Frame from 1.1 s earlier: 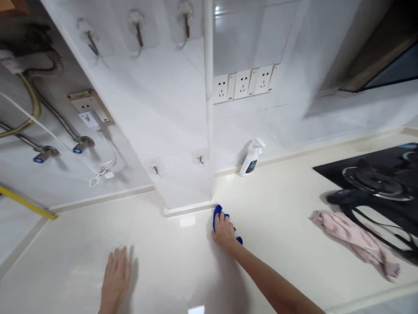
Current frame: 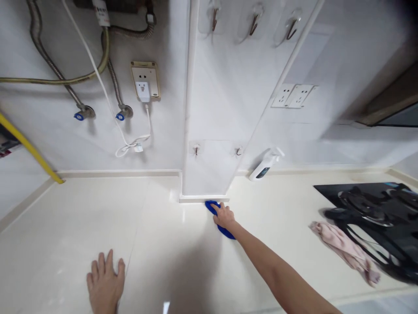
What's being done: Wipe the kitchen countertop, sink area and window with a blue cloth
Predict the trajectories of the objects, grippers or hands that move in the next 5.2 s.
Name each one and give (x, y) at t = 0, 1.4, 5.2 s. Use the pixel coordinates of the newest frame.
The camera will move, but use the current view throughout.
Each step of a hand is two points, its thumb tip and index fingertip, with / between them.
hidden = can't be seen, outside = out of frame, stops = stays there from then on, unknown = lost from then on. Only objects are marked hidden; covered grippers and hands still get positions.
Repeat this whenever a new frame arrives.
blue cloth: (221, 218) (214, 216) (237, 187)
right hand: (216, 216)/(213, 205) (208, 212)/(203, 205) (226, 180)/(223, 177)

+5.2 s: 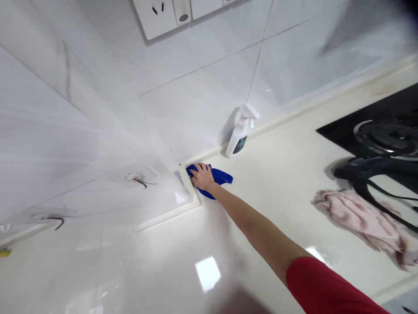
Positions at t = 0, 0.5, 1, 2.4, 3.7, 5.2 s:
blue cloth: (210, 180) (217, 193) (228, 239) (157, 311) outside (126, 212)
right hand: (193, 178)/(190, 171) (200, 196)/(195, 188) (207, 238)/(204, 222) outside outside (111, 218)/(113, 210)

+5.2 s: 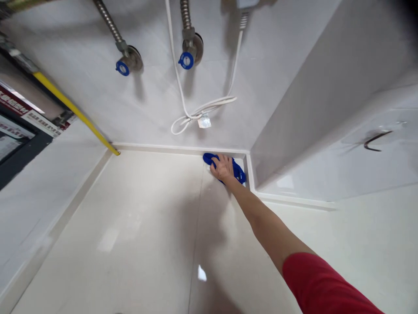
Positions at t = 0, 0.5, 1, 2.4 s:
blue cloth: (227, 167) (235, 168) (203, 187) outside
right hand: (212, 165)/(211, 160) (227, 167)/(228, 162) (187, 190)/(187, 180) outside

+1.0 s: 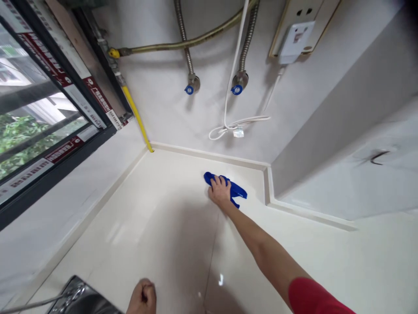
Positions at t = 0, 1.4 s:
blue cloth: (225, 188) (227, 308)
left hand: (146, 283)/(149, 286) outside
right hand: (211, 188)/(211, 180) outside

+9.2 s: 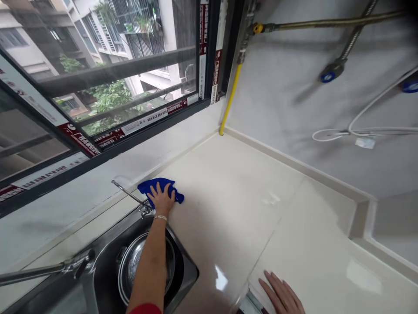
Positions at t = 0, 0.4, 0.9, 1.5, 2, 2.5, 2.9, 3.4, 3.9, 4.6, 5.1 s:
blue cloth: (160, 191) (171, 205) (210, 261) (206, 252) (192, 219) (200, 217) (249, 250) (296, 265) (288, 270) (370, 278) (343, 253)
left hand: (173, 191)/(169, 184) (182, 210)/(179, 202) (226, 277)/(223, 255) (220, 263)/(218, 244) (204, 224)/(202, 210) (211, 225)/(209, 211) (262, 270)/(266, 249) (309, 302)/(324, 282) (275, 266)/(273, 247) (312, 250)/(315, 240) (308, 214)/(307, 207)
right hand: (268, 302)/(261, 281) (269, 303)/(261, 281) (270, 303)/(261, 283) (268, 305)/(263, 285) (269, 303)/(261, 282) (269, 304)/(258, 274) (270, 305)/(268, 272) (323, 310)/(310, 289) (289, 235)/(295, 224) outside outside/(411, 289)

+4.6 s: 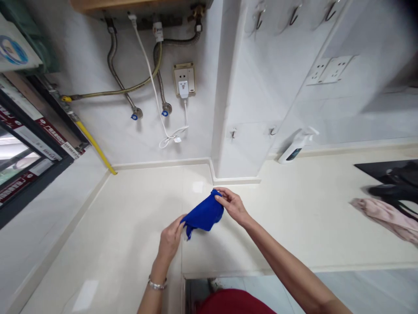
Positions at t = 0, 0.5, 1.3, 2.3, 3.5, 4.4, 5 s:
blue cloth: (204, 215) (185, 215) (192, 234) (179, 239) (187, 189) (121, 237) (164, 261)
left hand: (183, 224)/(185, 215) (157, 211)/(160, 205) (185, 237)/(181, 231) (157, 275)/(158, 265) (109, 285)/(90, 288) (104, 296)/(92, 292) (101, 295)/(89, 290)
right hand: (215, 197)/(213, 191) (213, 201)/(214, 205) (204, 228)/(203, 230) (209, 225)/(207, 222) (178, 191)/(180, 183) (113, 254)/(107, 243) (169, 272)/(151, 265)

